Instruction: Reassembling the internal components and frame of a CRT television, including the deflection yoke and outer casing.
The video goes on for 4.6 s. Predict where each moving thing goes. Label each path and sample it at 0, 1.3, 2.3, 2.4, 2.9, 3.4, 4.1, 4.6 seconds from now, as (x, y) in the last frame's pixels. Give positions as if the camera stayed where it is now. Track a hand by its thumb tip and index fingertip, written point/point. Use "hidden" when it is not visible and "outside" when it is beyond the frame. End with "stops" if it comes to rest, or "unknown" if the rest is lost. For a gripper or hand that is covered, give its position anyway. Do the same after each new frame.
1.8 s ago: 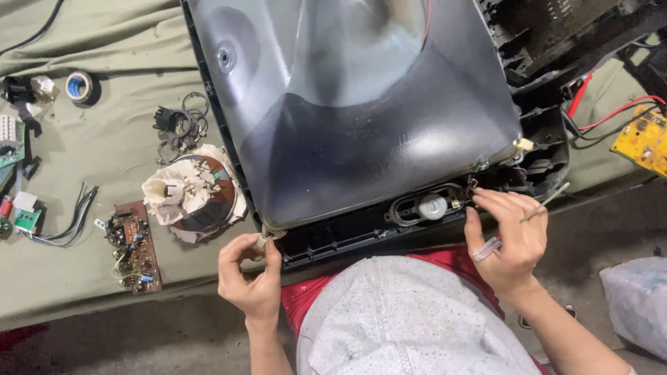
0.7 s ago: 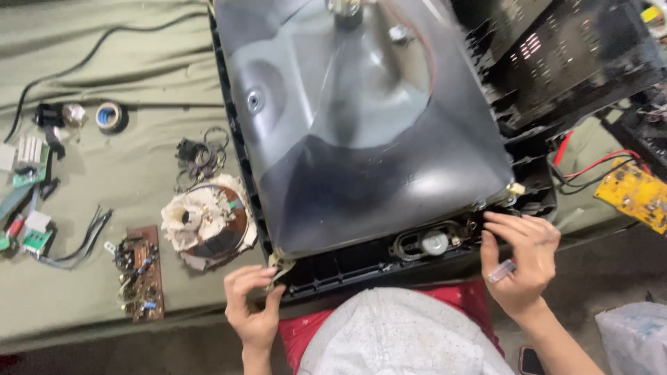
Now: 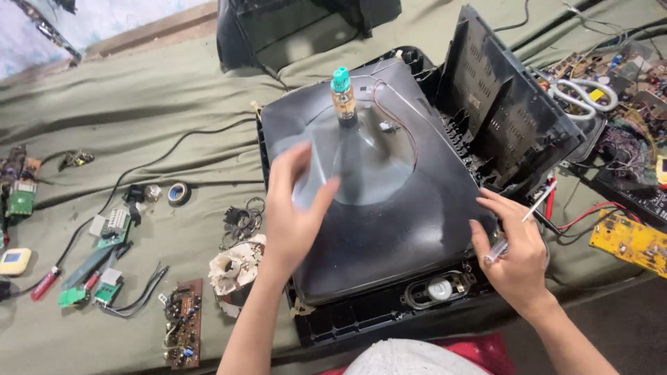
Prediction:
screwdriver with clear and red handle: (515, 229) (509, 251) (525, 251) (522, 249) (519, 240) stops
left hand: (333, 182)/(310, 146) (353, 83)/(354, 102) (413, 276)/(395, 238) (410, 278)/(385, 240) (410, 284)/(377, 252) (366, 292)/(283, 259) (362, 304)/(285, 270) (362, 293)/(285, 263)
right hand: (474, 220)/(480, 201) (475, 258)/(500, 225) (472, 257)/(500, 215) (473, 255)/(499, 211) (475, 261)/(497, 200) (482, 265)/(494, 206) (489, 262)/(496, 206) (490, 263)/(496, 210)

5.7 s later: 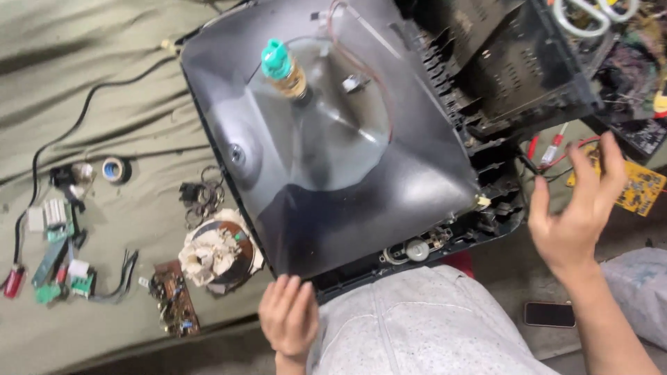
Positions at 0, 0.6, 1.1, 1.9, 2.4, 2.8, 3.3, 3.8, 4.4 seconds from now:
grey CRT picture tube: (321, 125) (321, 125) (321, 125) (315, 153) (301, 152) (301, 147) (303, 142) (319, 128) (323, 113)
left hand: (311, 295)/(307, 287) (281, 307)/(279, 291) (304, 300)/(292, 307) (299, 299)/(301, 296) (307, 293)/(306, 305) (309, 298)/(300, 316) (310, 296)/(297, 314) (310, 292)/(291, 314) (310, 298)/(293, 311)
right hand: (545, 176)/(572, 151) (375, 290)/(363, 285) (375, 291)/(365, 283) (271, 299)/(274, 294) (275, 290)/(268, 290) (278, 291)/(276, 291) (277, 293)/(273, 293) unknown

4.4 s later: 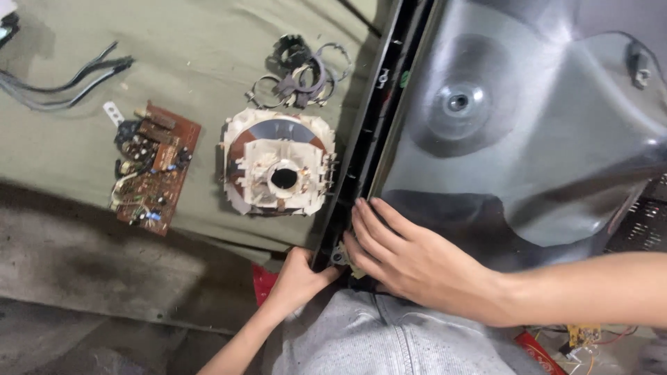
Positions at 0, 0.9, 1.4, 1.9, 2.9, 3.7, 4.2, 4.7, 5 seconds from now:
grey CRT picture tube: (552, 125) (519, 125) (517, 121) (510, 126) (560, 155) stops
white and copper deflection yoke: (277, 164) (277, 164) (277, 164) (277, 164) (277, 164) (190, 13) (269, 19) outside (386, 37)
left hand: (339, 269)/(317, 274) (335, 272)/(312, 280) (339, 272)/(311, 278) (341, 269)/(315, 277) (321, 216)/(235, 170) outside/(143, 3) (357, 87)/(370, 37) (281, 87)/(299, 37) (476, 135)/(494, 59)
right hand: (376, 273)/(346, 237) (352, 263)/(326, 245) (351, 271)/(341, 256) (349, 267)/(353, 264) (556, 308)/(543, 277) (615, 327)/(619, 307) (655, 331)/(660, 324) outside outside

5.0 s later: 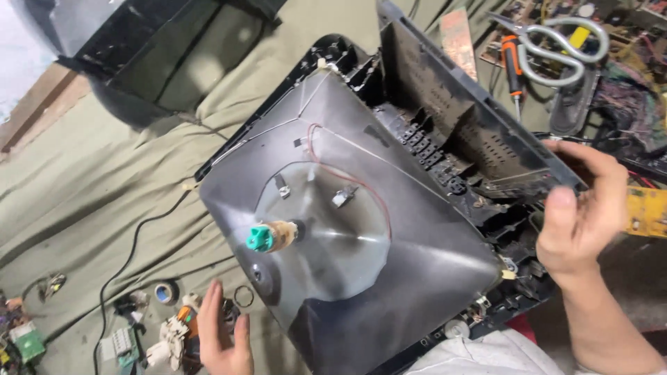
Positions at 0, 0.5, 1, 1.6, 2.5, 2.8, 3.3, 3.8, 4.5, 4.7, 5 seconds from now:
grey CRT picture tube: (328, 234) (332, 236) (330, 219) (334, 218) (325, 218) stops
screwdriver with clear and red handle: (574, 179) (574, 179) (574, 179) (574, 179) (602, 193) (554, 261) (481, 196) (479, 201) (477, 194) stops
left hand: (244, 312)/(219, 286) (319, 242)/(319, 209) (305, 195)/(310, 235) (305, 205)/(248, 202) (427, 200)/(432, 186) (440, 169)/(440, 166) (435, 172)/(435, 171) (438, 182)/(438, 182) (447, 202)/(450, 202) (445, 196)/(450, 195) (430, 166)/(443, 155)
right hand: (565, 187)/(566, 151) (582, 160)/(591, 132) (572, 137)/(539, 122) (575, 138)/(542, 110) (613, 193)/(617, 189) (550, 261)/(567, 248) (475, 179)/(474, 171) (469, 181)/(468, 173) (466, 177)/(465, 162) (462, 184)/(463, 166) (466, 187)/(464, 167)

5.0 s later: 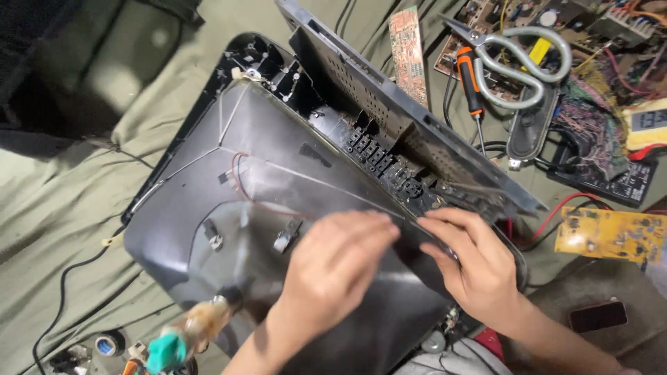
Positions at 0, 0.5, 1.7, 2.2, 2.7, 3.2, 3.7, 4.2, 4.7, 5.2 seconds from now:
screwdriver with clear and red handle: (438, 240) (357, 168) (349, 145) (351, 140) (348, 137) (353, 139) (350, 141) (349, 138) (360, 138) (358, 142)
left hand: (378, 250)/(392, 234) (315, 225)/(305, 203) (348, 139)/(351, 124) (346, 133)/(354, 118) (345, 132)/(352, 118) (355, 139)/(358, 128) (354, 146)/(346, 138) (353, 143)/(344, 137) (354, 151)/(342, 142) (340, 152)/(333, 140)
right hand: (424, 243)/(421, 221) (351, 157)/(356, 162) (368, 166)/(362, 161) (377, 176)/(372, 171) (375, 176)/(371, 170) (366, 171)/(368, 171) (354, 149)/(352, 146) (361, 147)/(349, 155) (361, 152)/(357, 168) (351, 155)/(353, 153)

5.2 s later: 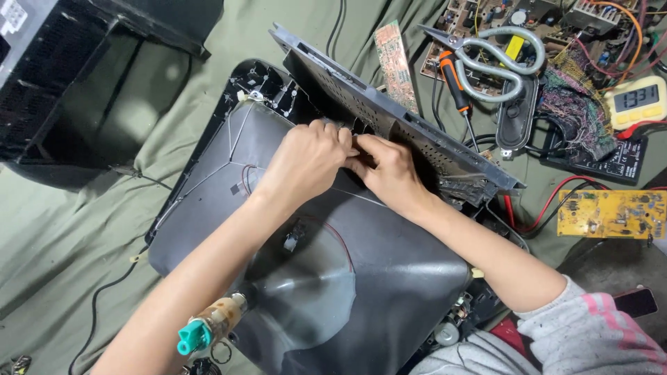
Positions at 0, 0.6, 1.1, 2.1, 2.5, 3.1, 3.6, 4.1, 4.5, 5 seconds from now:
screwdriver with clear and red handle: (353, 146) (350, 146) (351, 146) (349, 151) (343, 147) (401, 256) (527, 209) (523, 174) (489, 224) (489, 224)
left hand: (338, 157)/(331, 147) (356, 156)/(356, 128) (361, 152)/(351, 141) (353, 156)/(344, 147) (321, 131)/(326, 124) (193, 370)/(220, 344) outside outside/(279, 365) outside/(276, 358) (276, 370)/(276, 352)
right hand: (349, 159)/(350, 156) (359, 154)/(357, 157) (366, 150)/(341, 146) (360, 155)/(348, 164) (352, 152)/(341, 161) (396, 271)/(389, 271) (526, 232)/(530, 192) (541, 199)/(536, 168) (535, 255)/(554, 230) outside

